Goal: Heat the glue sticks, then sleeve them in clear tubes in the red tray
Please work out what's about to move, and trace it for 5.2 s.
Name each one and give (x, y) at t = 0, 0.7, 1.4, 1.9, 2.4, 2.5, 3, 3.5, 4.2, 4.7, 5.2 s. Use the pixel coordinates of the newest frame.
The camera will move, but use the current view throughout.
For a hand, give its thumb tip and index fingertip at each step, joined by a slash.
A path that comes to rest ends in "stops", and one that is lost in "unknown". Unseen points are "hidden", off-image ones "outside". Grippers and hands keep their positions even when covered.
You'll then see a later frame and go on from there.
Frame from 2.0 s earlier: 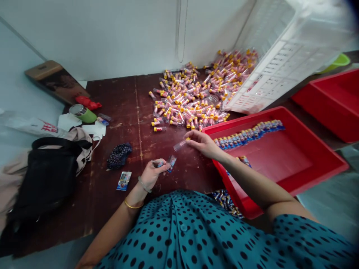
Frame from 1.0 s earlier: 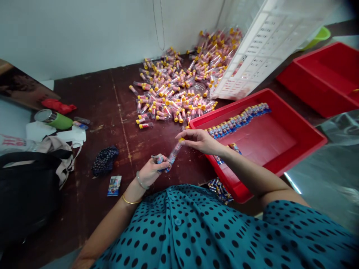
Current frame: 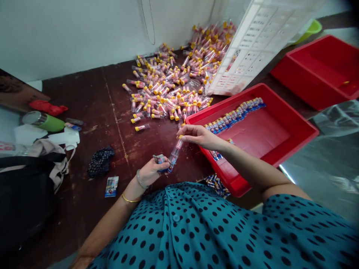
stack of blue label sleeves: (160, 161) (172, 158) (164, 161) (143, 157) (157, 158) (156, 158) (159, 159) (179, 159) (146, 153) (135, 164) (139, 161)
yellow-capped glue stick: (177, 147) (181, 159) (235, 141) (235, 140) (235, 140) hidden hidden hidden hidden hidden hidden
yellow-capped glue stick: (142, 128) (142, 128) (142, 128) (136, 123) (148, 137) (148, 137) (148, 137) (148, 137) (148, 137) (148, 137) (152, 136)
left hand: (171, 164)/(168, 163) (182, 158)/(181, 156) (172, 156)/(174, 159) (153, 155)/(153, 153) (165, 157)/(165, 152) (164, 157)/(164, 152) (168, 158)/(166, 153) (184, 161)/(184, 155) (109, 167)/(104, 160) (124, 161)/(131, 148) (146, 158)/(150, 158)
right hand: (180, 140)/(179, 137) (183, 161)/(182, 154) (236, 134)/(238, 130) (137, 124)/(135, 124) (179, 122)/(178, 119) (211, 123)/(211, 118) (233, 142)/(232, 139) (209, 145)/(208, 145) (142, 151)/(150, 150) (128, 162)/(134, 160) (148, 142)/(146, 142)

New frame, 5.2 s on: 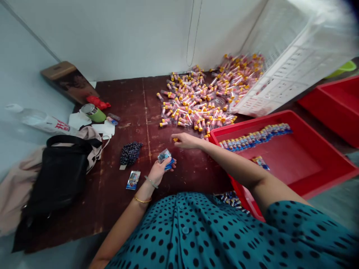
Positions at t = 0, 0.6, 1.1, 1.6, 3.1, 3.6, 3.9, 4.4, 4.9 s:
stack of blue label sleeves: (166, 159) (174, 158) (180, 157) (185, 158) (200, 157) (185, 153) (174, 150) (173, 151) (171, 156)
yellow-capped glue stick: (177, 140) (191, 150) (202, 150) (203, 150) (265, 158) hidden hidden hidden (262, 159)
left hand: (174, 158)/(175, 159) (183, 155)/(183, 156) (190, 159)/(186, 158) (197, 163)/(192, 161) (207, 155)/(205, 156) (194, 150)/(192, 152) (181, 146)/(181, 148) (183, 149)/(180, 151) (180, 154)/(178, 154)
right hand: (175, 144)/(172, 144) (187, 153)/(189, 156) (202, 145)/(196, 144) (206, 143)/(202, 140) (263, 154)/(261, 151) (199, 121)/(197, 122) (183, 122)/(178, 117) (183, 149)/(185, 147) (183, 151)/(184, 148)

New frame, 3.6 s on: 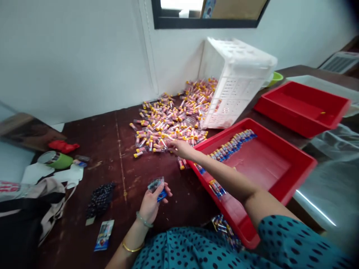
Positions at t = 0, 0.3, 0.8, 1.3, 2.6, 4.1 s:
stack of blue label sleeves: (158, 189) (145, 189) (146, 189) (143, 197) (162, 193) (161, 191)
yellow-capped glue stick: hidden hidden (163, 177) (153, 183) (171, 191) (236, 177)
left hand: (166, 184)/(167, 185) (152, 183)/(154, 184) (155, 185)/(155, 186) (152, 193)/(151, 192) (172, 193)/(172, 189) (170, 182)/(172, 183)
right hand: (171, 149)/(171, 149) (157, 151)/(152, 147) (161, 181)/(164, 177) (154, 189)/(156, 184) (173, 193)/(172, 184) (208, 149)/(207, 147)

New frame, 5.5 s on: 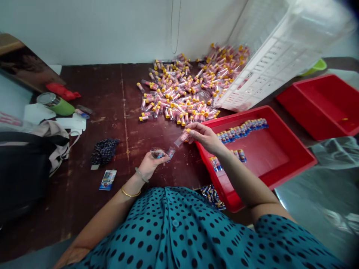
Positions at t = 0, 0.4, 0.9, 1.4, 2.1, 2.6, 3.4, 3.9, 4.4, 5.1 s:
stack of blue label sleeves: (159, 155) (166, 155) (176, 159) (176, 157) (160, 149) (148, 149) (156, 150) (169, 154) (181, 152) (170, 149)
yellow-capped glue stick: (182, 139) (180, 146) (185, 160) (227, 140) (248, 154) stops
yellow-capped glue stick: hidden hidden hidden hidden hidden hidden (173, 139) (179, 154) (210, 144) hidden
left hand: (171, 158)/(166, 159) (176, 159)/(175, 157) (184, 157)/(186, 158) (184, 153)/(187, 154) (168, 148)/(169, 147) (159, 147)/(157, 148) (170, 153)/(164, 152) (179, 154)/(179, 152) (189, 150)/(190, 148) (180, 146)/(178, 148)
right hand: (189, 132)/(185, 130) (184, 143)/(183, 139) (186, 160)/(185, 154) (231, 138)/(230, 133) (190, 117)/(190, 118) (173, 112)/(170, 112) (175, 132)/(174, 129) (180, 156)/(180, 150) (220, 138)/(219, 135) (205, 119)/(203, 120)

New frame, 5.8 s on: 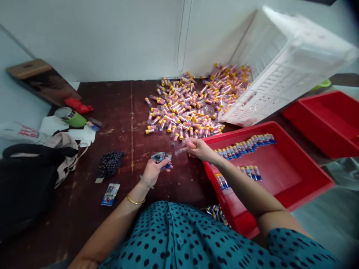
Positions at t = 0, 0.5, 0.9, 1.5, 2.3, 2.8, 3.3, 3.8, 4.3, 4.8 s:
stack of blue label sleeves: (161, 159) (164, 162) (164, 163) (177, 169) (193, 171) (196, 171) (196, 172) (189, 172) (185, 172) (184, 172)
yellow-capped glue stick: (182, 150) (181, 157) (189, 147) (192, 163) (204, 174) (209, 174) (208, 175) (278, 162) (266, 168) (262, 169)
yellow-capped glue stick: (190, 144) (185, 150) (206, 136) (203, 154) (216, 170) (221, 172) (218, 171) (286, 156) (272, 168) (278, 173)
left hand: (171, 159)/(169, 160) (178, 165)/(173, 164) (177, 168)/(171, 167) (188, 171)/(187, 170) (204, 173)/(202, 170) (207, 174)/(205, 170) (207, 174)/(205, 171) (199, 171)/(199, 171) (195, 173)/(195, 171) (194, 174)/(194, 170)
right hand: (182, 149)/(184, 150) (178, 160)/(178, 162) (194, 143)/(190, 138) (194, 160)/(197, 162) (207, 174)/(203, 170) (211, 175)/(207, 168) (210, 175)/(209, 174) (270, 157)/(274, 157) (264, 168)/(265, 168) (268, 174)/(266, 169)

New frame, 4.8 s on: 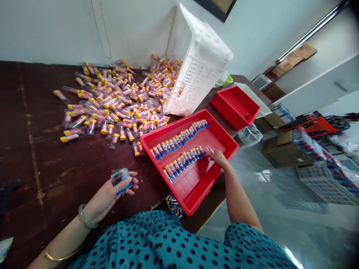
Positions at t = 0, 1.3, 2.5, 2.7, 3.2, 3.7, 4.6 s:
stack of blue label sleeves: (122, 181) (93, 181) (103, 183) (111, 186) (120, 183) (124, 183) (108, 187)
yellow-capped glue stick: (211, 151) (111, 171) (117, 182) (118, 184) (126, 184) (147, 170) hidden
left hand: (133, 179)/(136, 175) (114, 178)/(111, 177) (120, 186)/(120, 182) (124, 184)/(128, 181) (132, 183)/(135, 180) (135, 179)/(141, 175) (120, 182)/(125, 179)
right hand: (205, 154)/(205, 150) (114, 175)/(118, 176) unknown

